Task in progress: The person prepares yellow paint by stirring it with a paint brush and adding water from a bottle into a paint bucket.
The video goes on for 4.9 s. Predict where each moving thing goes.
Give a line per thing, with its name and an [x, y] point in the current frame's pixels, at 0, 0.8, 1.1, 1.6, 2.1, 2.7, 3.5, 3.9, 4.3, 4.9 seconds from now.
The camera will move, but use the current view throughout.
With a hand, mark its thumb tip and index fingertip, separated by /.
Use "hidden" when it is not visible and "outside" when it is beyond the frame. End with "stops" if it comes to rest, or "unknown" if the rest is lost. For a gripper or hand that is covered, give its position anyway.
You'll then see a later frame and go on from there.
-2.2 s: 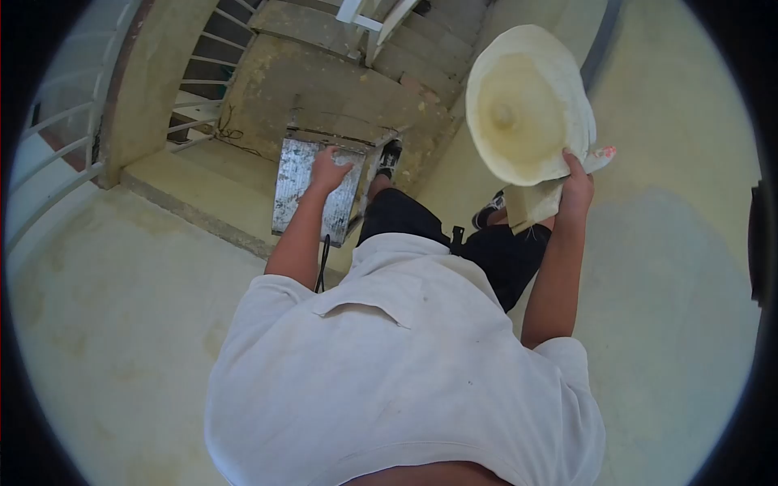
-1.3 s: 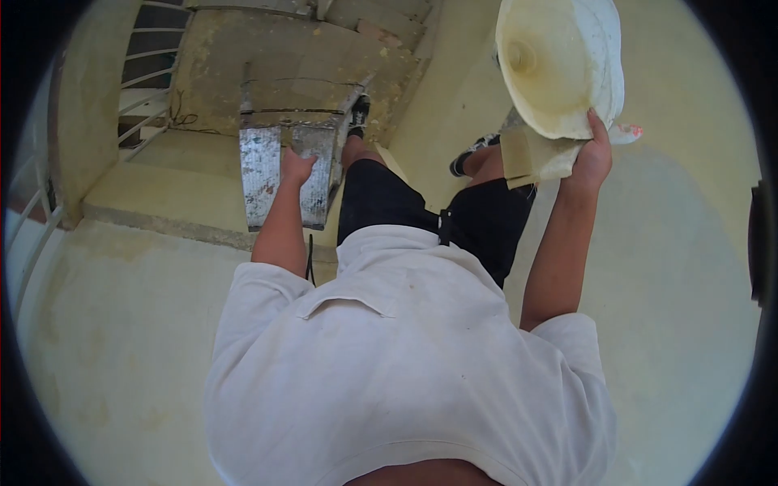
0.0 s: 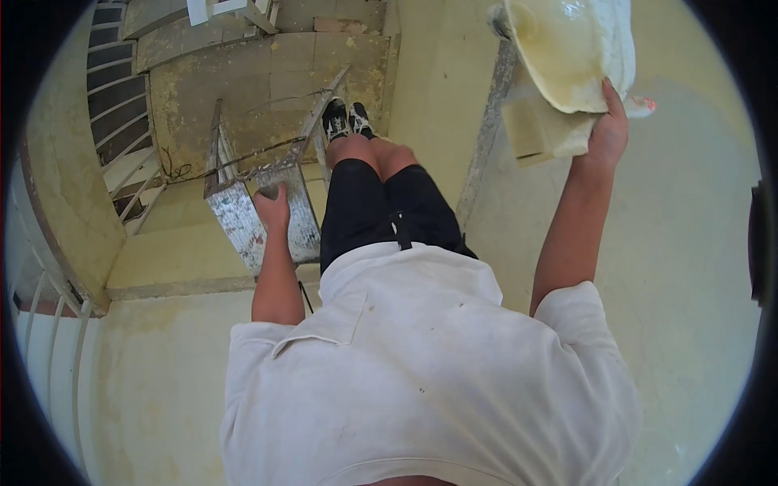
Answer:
small paint-coated pail: [566, 46] [342, 25] [416, 57] [512, 95] [508, 72] outside [427, 30] [419, 8] outside outside
wide paint brush: [562, 129] [384, 86] [447, 116] [500, 147] [500, 129] [455, 20] [430, 75] [429, 55] [418, 18] outside
left hand: [284, 182]/[262, 189] [282, 186]/[254, 191] [284, 184]/[257, 189] [283, 184]/[257, 188] [274, 178]/[257, 186] [251, 187]/[253, 186] [261, 177]/[244, 178] [275, 176]/[248, 185] [276, 180]/[250, 184] [260, 198]/[248, 195]
right hand: [607, 80]/[597, 69] [396, 38]/[389, 37] [469, 84]/[460, 78] [539, 129]/[533, 116] [533, 107]/[527, 99] outside [448, 54]/[441, 52] [445, 32]/[439, 28] outside outside

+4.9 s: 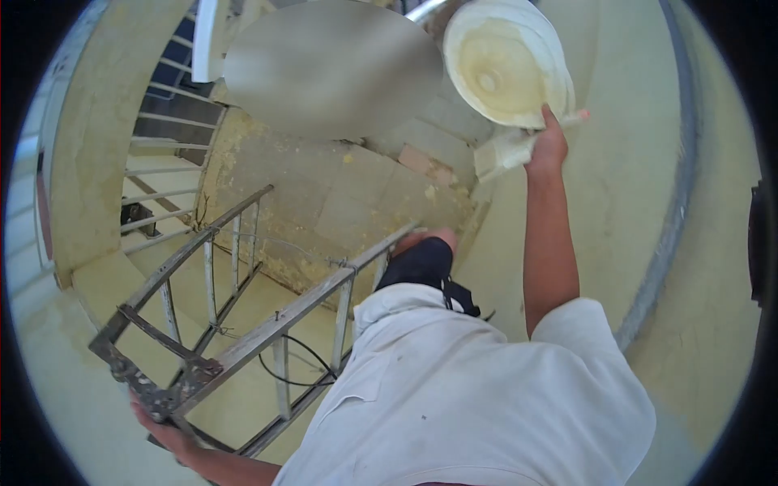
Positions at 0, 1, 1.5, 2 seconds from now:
small paint-coated pail: [506, 63] [271, 173] [200, 157] [159, 149]
wide paint brush: [517, 149] [327, 154] [241, 144] [192, 142]
left hand: [131, 407]/[133, 382] [149, 412]/[141, 397] unknown
right hand: [544, 106]/[537, 106] [293, 144]/[302, 142] unknown

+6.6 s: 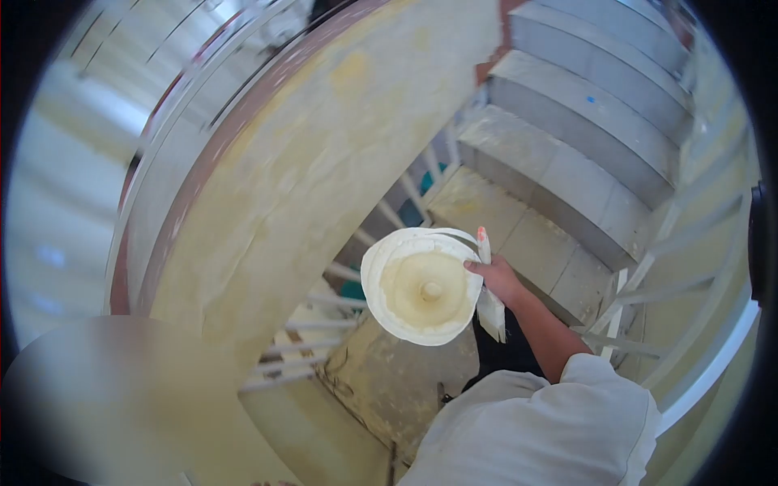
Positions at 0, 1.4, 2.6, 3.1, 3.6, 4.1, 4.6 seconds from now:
small paint-coated pail: [422, 287] [670, 28] hidden hidden hidden hidden hidden
wide paint brush: [489, 298] [692, 44] hidden hidden hidden hidden hidden
left hand: [277, 483]/[267, 485] outside outside unknown

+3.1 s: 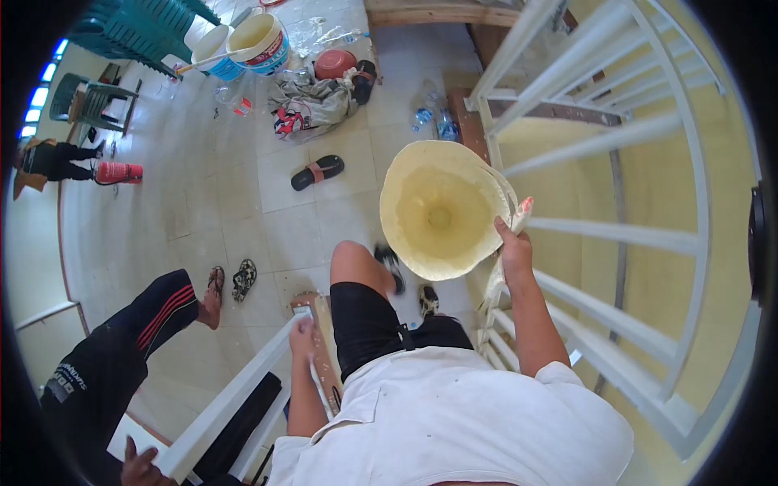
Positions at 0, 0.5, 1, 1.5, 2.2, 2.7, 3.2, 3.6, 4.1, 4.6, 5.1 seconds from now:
small paint-coated pail: [444, 210] outside outside [118, 45] [119, 41] [131, 28] [122, 32] [138, 35] [181, 55] [210, 72] [209, 74]
wide paint brush: [502, 265] [388, 59] outside outside [187, 25] [173, 27] [133, 47] [144, 54] [183, 40] [209, 43] [205, 47]
left hand: [314, 322]/[312, 320] [231, 62]/[253, 67] [165, 41]/[179, 45] [108, 88]/[119, 86] [112, 68]/[119, 71] [127, 51]/[133, 53] [125, 49]/[130, 51] [135, 53]/[139, 56] [174, 76]/[176, 79] [207, 91]/[210, 93] [212, 90]/[216, 90]
right hand: [498, 218]/[494, 218] [367, 23]/[378, 42] outside outside [193, 11]/[199, 18] [174, 17]/[181, 23] [132, 39]/[137, 44] [145, 48]/[148, 54] [176, 40]/[184, 42] [195, 44]/[206, 42] [190, 47]/[201, 44]

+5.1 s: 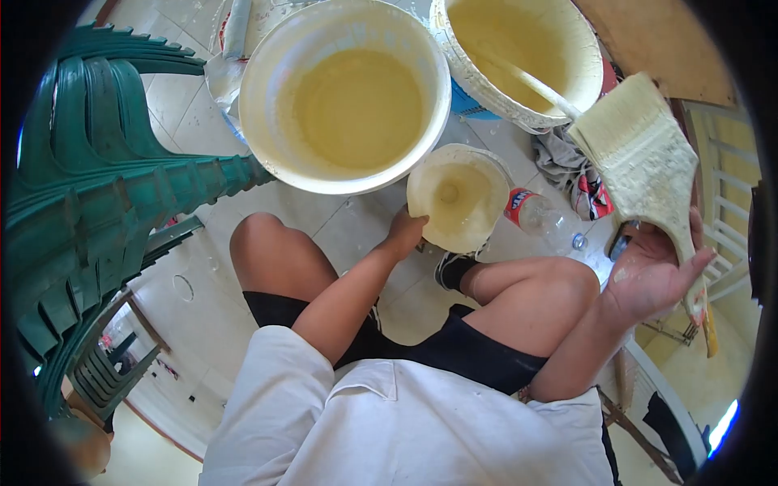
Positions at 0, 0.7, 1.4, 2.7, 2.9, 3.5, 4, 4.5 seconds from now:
small paint-coated pail: [458, 197] [431, 226] stops
wide paint brush: [644, 176] [630, 168] [610, 148] [314, 145] [323, 109] [319, 93] [365, 92] [361, 102]
large white bucket of yellow paint: [345, 97] [343, 98] [331, 137] [338, 141] [350, 142] [345, 144] [359, 150] [354, 150]
left hand: [429, 217]/[425, 207] [302, 172]/[298, 159] [309, 223]/[300, 202] [317, 231]/[307, 213] [322, 235]/[310, 216] [326, 235]/[313, 216] [337, 242]/[320, 222] [336, 240]/[323, 223]
right hand: [710, 256]/[691, 201] [705, 241]/[680, 189] [689, 212]/[657, 162] [314, 149]/[308, 147] [324, 112]/[316, 106] [305, 102]/[307, 97] [362, 82]/[362, 79] [349, 100]/[352, 93]

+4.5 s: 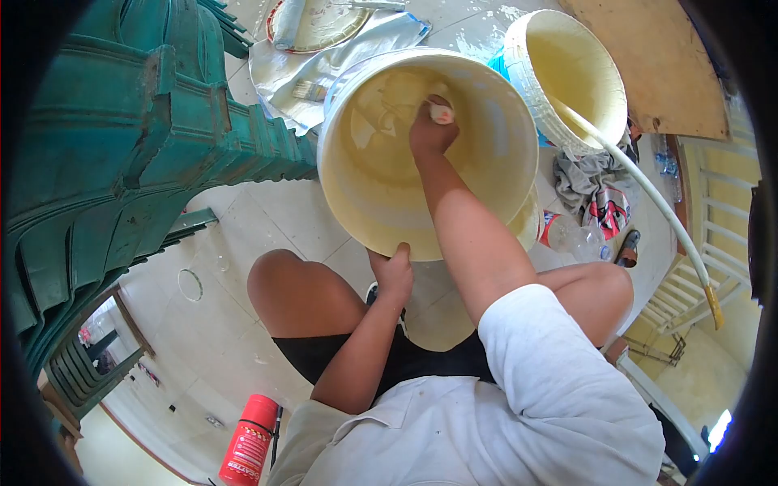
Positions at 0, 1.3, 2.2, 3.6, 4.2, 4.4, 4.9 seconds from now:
wide paint brush: [438, 109] [386, 104] [442, 127] [388, 155] [396, 129] [406, 115] [400, 98]
left hand: [402, 242]/[386, 224] [400, 238]/[388, 221] [410, 243]/[395, 222] [411, 245]/[400, 227] [415, 246]/[401, 225] [411, 243]/[396, 224] [419, 250]/[410, 232]
right hand: [427, 105]/[431, 99] [379, 111]/[378, 106] [443, 119]/[448, 119] [395, 163]/[384, 160] [399, 127]/[391, 123] [417, 114]/[405, 106] [403, 100]/[398, 95]

